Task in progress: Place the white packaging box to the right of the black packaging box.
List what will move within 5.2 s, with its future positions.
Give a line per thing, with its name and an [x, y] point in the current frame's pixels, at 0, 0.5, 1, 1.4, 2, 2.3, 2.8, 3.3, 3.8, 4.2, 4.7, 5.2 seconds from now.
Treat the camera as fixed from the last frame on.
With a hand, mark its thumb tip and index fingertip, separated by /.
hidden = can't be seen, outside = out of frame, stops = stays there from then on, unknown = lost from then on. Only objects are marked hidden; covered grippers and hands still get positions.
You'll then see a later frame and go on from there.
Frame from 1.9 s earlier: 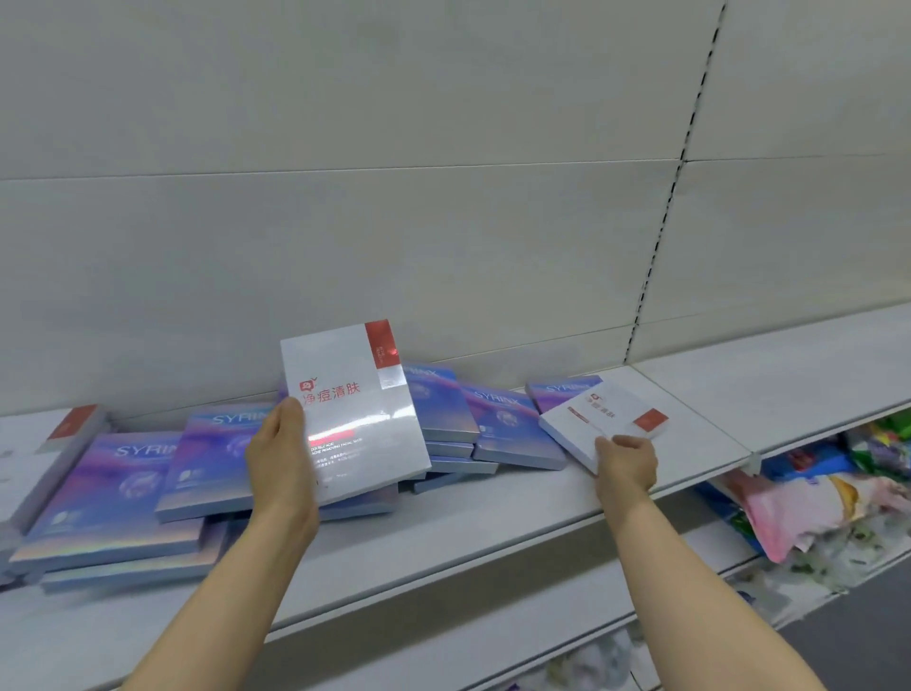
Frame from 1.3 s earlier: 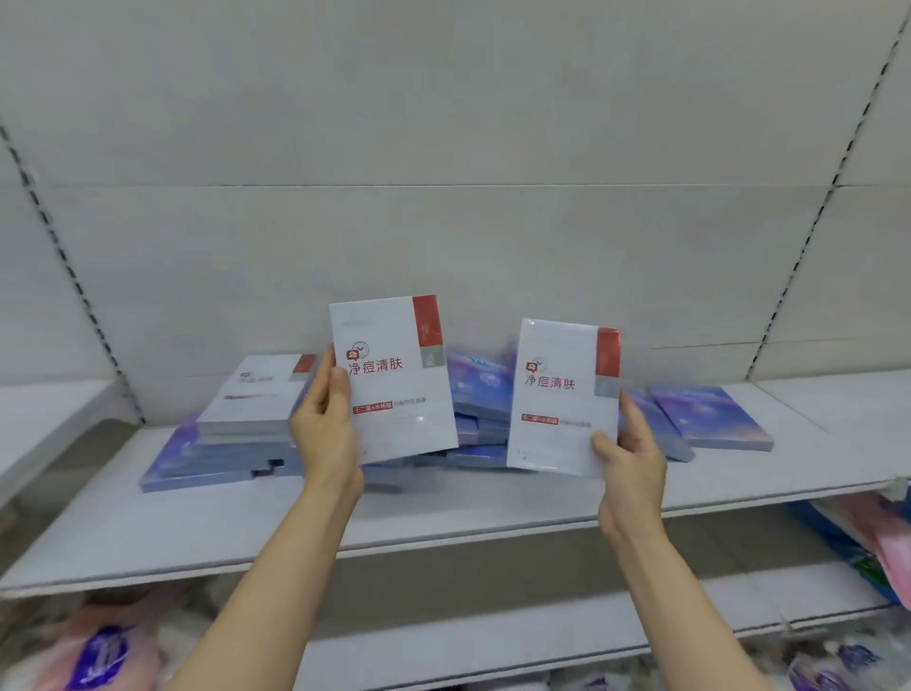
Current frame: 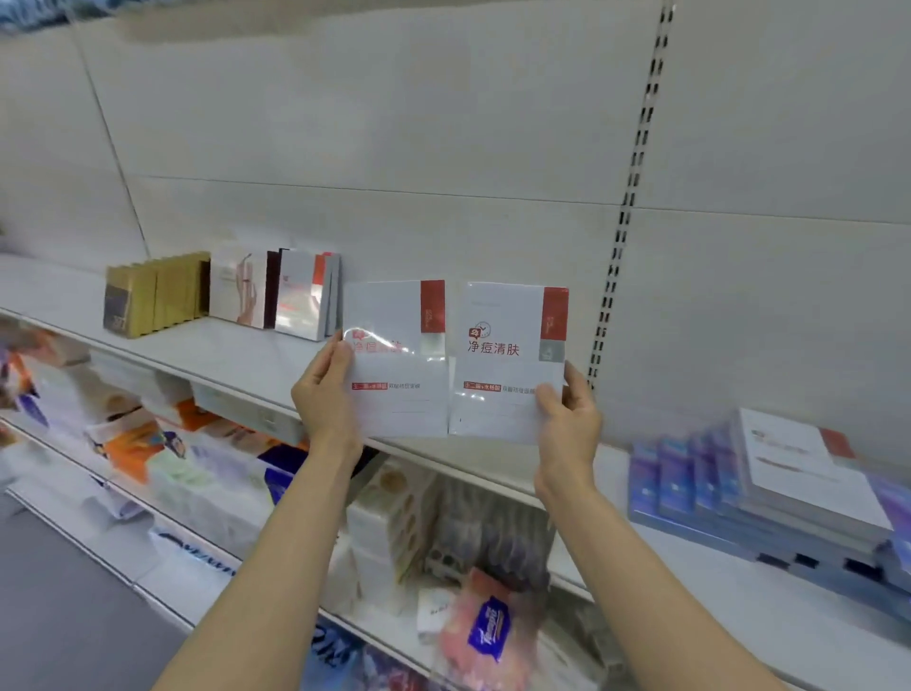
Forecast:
white box with red corner: [394, 358] [299, 322] [281, 304] [291, 305] hidden hidden hidden hidden hidden hidden hidden hidden
white box with red corner: [510, 360] [381, 331] [326, 323] [300, 323] [292, 304] [294, 304] [285, 301] stops
white box with red corner: [809, 467] [809, 467] [809, 467] [809, 467] [809, 467] [809, 467] [809, 467] [809, 467] [809, 467] [809, 467] [799, 461] [873, 494]
white box with red corner: hidden hidden hidden hidden hidden hidden hidden hidden hidden hidden [767, 479] [767, 460]
left hand: [347, 342]/[351, 330] [261, 306]/[274, 309] [252, 288]/[265, 291] [279, 315]/[275, 291] [275, 311]/[283, 295] [275, 309]/[284, 300] [292, 320]/[294, 292] [402, 383]/[409, 354] [598, 446]/[608, 424] [712, 445]/[713, 437] [768, 474]/[743, 460] [795, 480]/[790, 452]
right hand: [541, 386]/[556, 354] [401, 348]/[414, 331] [340, 338]/[355, 324] [316, 336]/[328, 320] [308, 321]/[325, 304] [308, 318]/[327, 303] [312, 318]/[335, 301] [420, 391]/[451, 376] [675, 520]/[708, 495] [807, 504]/[836, 488] [833, 491]/[858, 503] [903, 518]/outside

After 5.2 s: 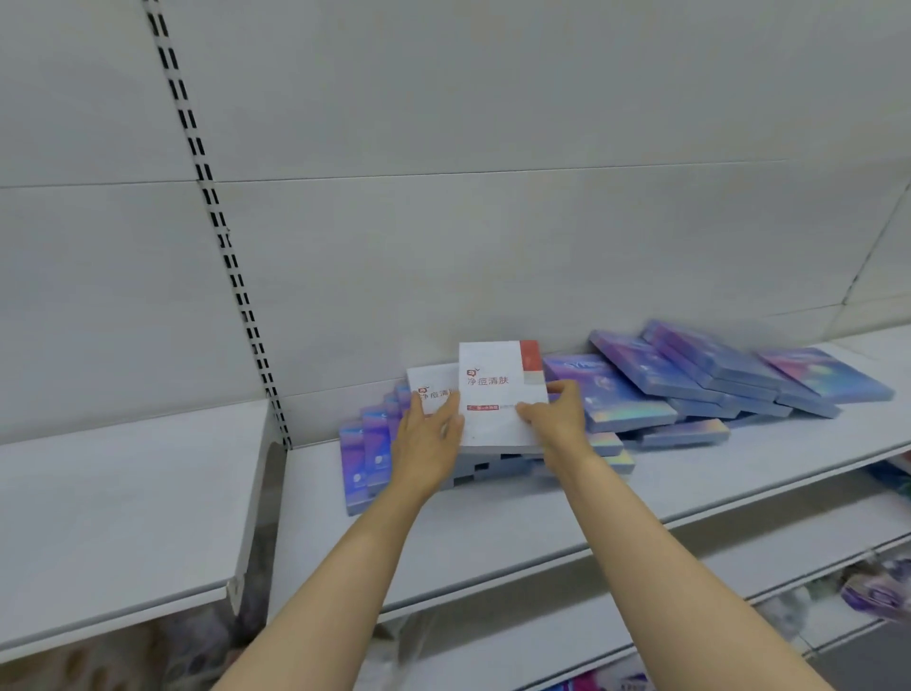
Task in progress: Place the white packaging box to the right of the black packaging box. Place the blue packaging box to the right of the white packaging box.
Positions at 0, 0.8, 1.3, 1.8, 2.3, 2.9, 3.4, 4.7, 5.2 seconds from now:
white box with red corner: [503, 393] [551, 401] [341, 404] outside outside outside outside outside outside
white box with red corner: [436, 400] [444, 383] [176, 398] outside outside outside outside hidden hidden
left hand: [456, 409]/[449, 384] [412, 393]/[393, 367] [138, 439]/[96, 398] outside outside outside outside outside [276, 504]/[290, 478]
right hand: [520, 405]/[541, 391] [581, 416]/[599, 392] [378, 421]/[400, 388] outside/[28, 478] outside outside outside outside/[24, 539] [385, 560]/[411, 524]

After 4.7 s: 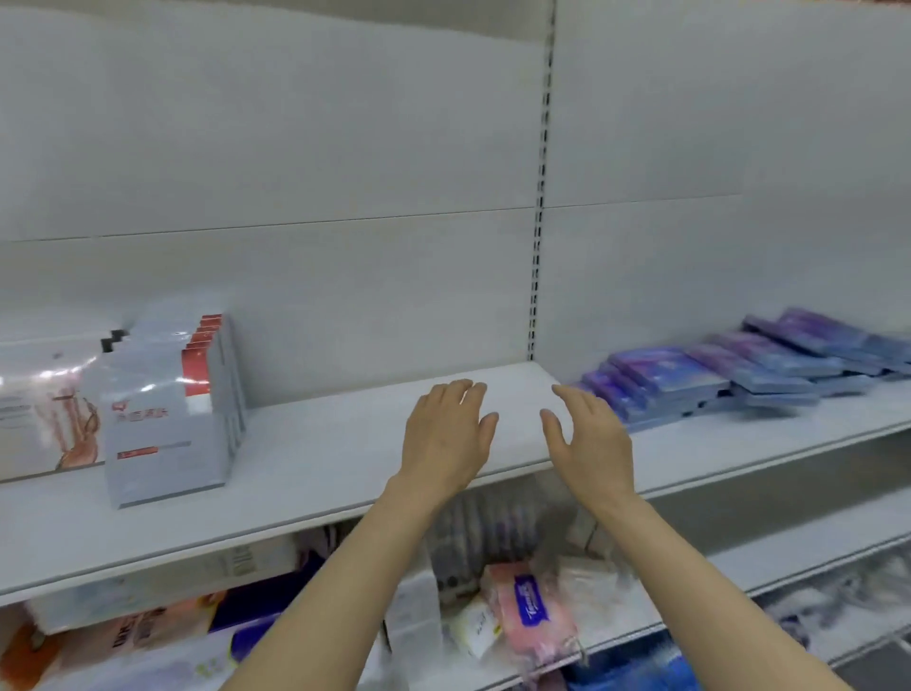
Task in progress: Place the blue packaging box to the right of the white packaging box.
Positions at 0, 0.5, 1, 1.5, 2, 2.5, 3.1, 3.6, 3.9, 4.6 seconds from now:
blue holographic SYRINX box: [669, 372] [669, 372] [669, 372] [657, 386] [627, 402] [608, 393] [542, 366] [385, 385] [332, 394] [324, 376]
blue holographic SYRINX box: [747, 369] [747, 369] [747, 369] [747, 369] [736, 371] [733, 383] [694, 358] [524, 355] [443, 364] [412, 353]
left hand: [491, 408]/[480, 380] [648, 392]/[634, 384] [675, 359]/[645, 347] [683, 382]/[638, 364] [652, 393]/[595, 379] [623, 390]/[595, 367] [564, 371]/[543, 347] [381, 385]/[360, 364] [299, 389]/[285, 369] [312, 362]/[263, 342]
right hand: [546, 413]/[556, 392] [731, 418]/[740, 399] [776, 404]/[783, 384] [784, 386]/[790, 386] [744, 377]/[794, 382] [761, 395]/[766, 395] [732, 385]/[735, 359] [561, 382]/[568, 349] [479, 387]/[485, 358] [443, 372]/[448, 344]

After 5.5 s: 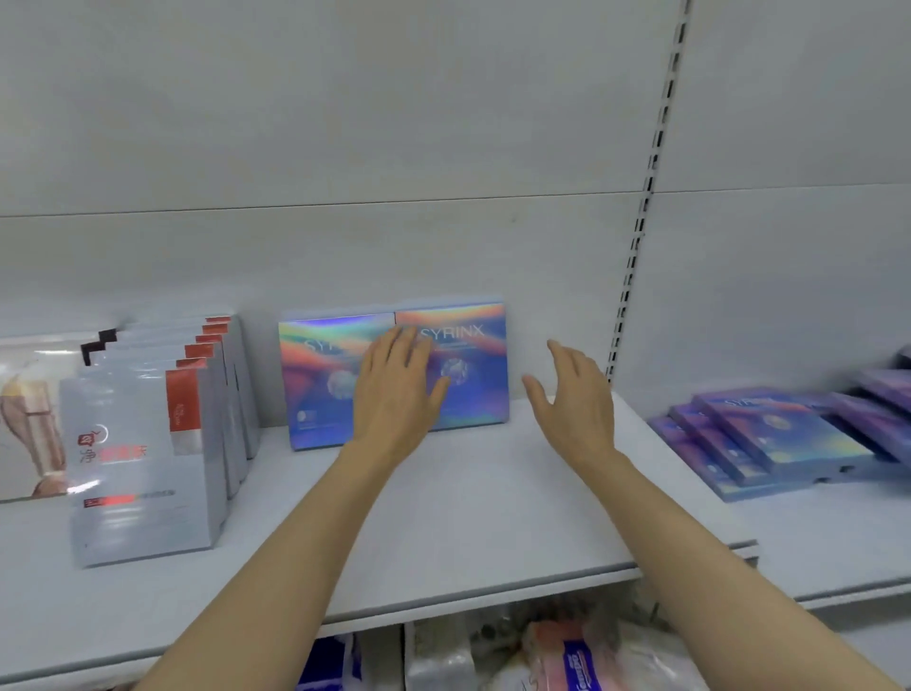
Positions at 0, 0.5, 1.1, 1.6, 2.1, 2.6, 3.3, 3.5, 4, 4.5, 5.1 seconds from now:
blue holographic SYRINX box: [780, 430] [780, 430] [782, 428] [782, 438] [757, 389] [662, 358] [353, 409] [338, 405] [344, 401] [343, 392] [344, 379]
blue holographic SYRINX box: [877, 425] [877, 425] [877, 425] [888, 440] [910, 462] [821, 423] [562, 396] [530, 396] [469, 388] [460, 377] [464, 370]
left hand: [441, 375]/[419, 343] [710, 375]/[692, 340] [820, 440]/[713, 400] [791, 434]/[713, 394] [730, 391]/[709, 350] [632, 370]/[607, 323] [309, 428]/[275, 380] [289, 418]/[262, 372] [407, 450]/[347, 373] [402, 446]/[348, 373] [581, 382]/[550, 327]
right hand: [531, 375]/[553, 344] [791, 397]/[807, 374] outside outside outside [882, 476]/[892, 443] [602, 442]/[620, 406] [568, 438]/[584, 401] [506, 419]/[515, 387] [446, 440]/[459, 364] [656, 415]/[681, 363]

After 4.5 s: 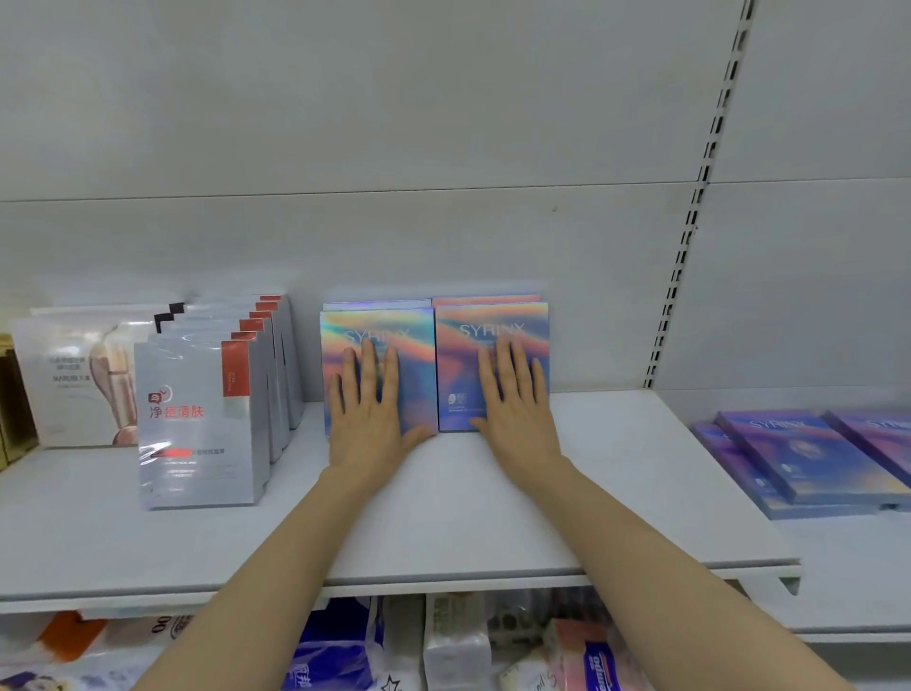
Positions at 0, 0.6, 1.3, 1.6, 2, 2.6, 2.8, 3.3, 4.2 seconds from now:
blue holographic SYRINX box: [809, 456] [809, 456] [827, 450] [847, 458] outside outside outside outside [657, 437]
blue holographic SYRINX box: [740, 474] [740, 474] [740, 474] [740, 474] [740, 474] [800, 487] [816, 503] [847, 480] [438, 416]
left hand: [431, 429]/[384, 356] [615, 378]/[586, 320] [832, 456]/[718, 430] [845, 471]/[743, 443] [831, 429]/[829, 421] [843, 504]/[731, 458] [859, 523]/[749, 454] [813, 481]/[820, 439] [383, 424]/[373, 383]
right hand: [474, 427]/[492, 353] [695, 418]/[727, 366] outside [901, 495]/outside outside outside outside outside [698, 445]/[723, 389]

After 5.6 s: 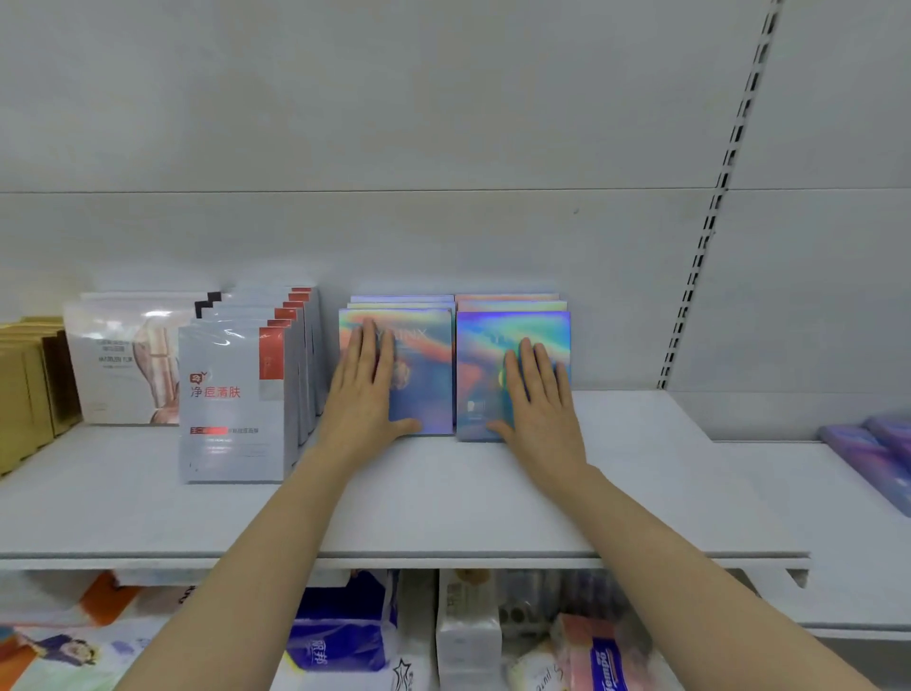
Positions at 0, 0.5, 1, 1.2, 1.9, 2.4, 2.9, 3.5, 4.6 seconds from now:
blue holographic SYRINX box: outside outside outside outside outside outside outside [866, 393] [409, 401]
blue holographic SYRINX box: outside outside outside outside outside outside outside outside [622, 425]
left hand: [420, 423]/[379, 330] [473, 390]/[458, 329] [769, 412]/[767, 368] [896, 441]/[888, 405] outside [890, 391]/outside [874, 413]/[898, 429] [813, 395]/[807, 364] [356, 385]/[340, 363]
right hand: [492, 427]/[516, 358] [535, 412]/[551, 352] [836, 433]/[845, 408] outside outside outside outside outside [667, 433]/[700, 373]

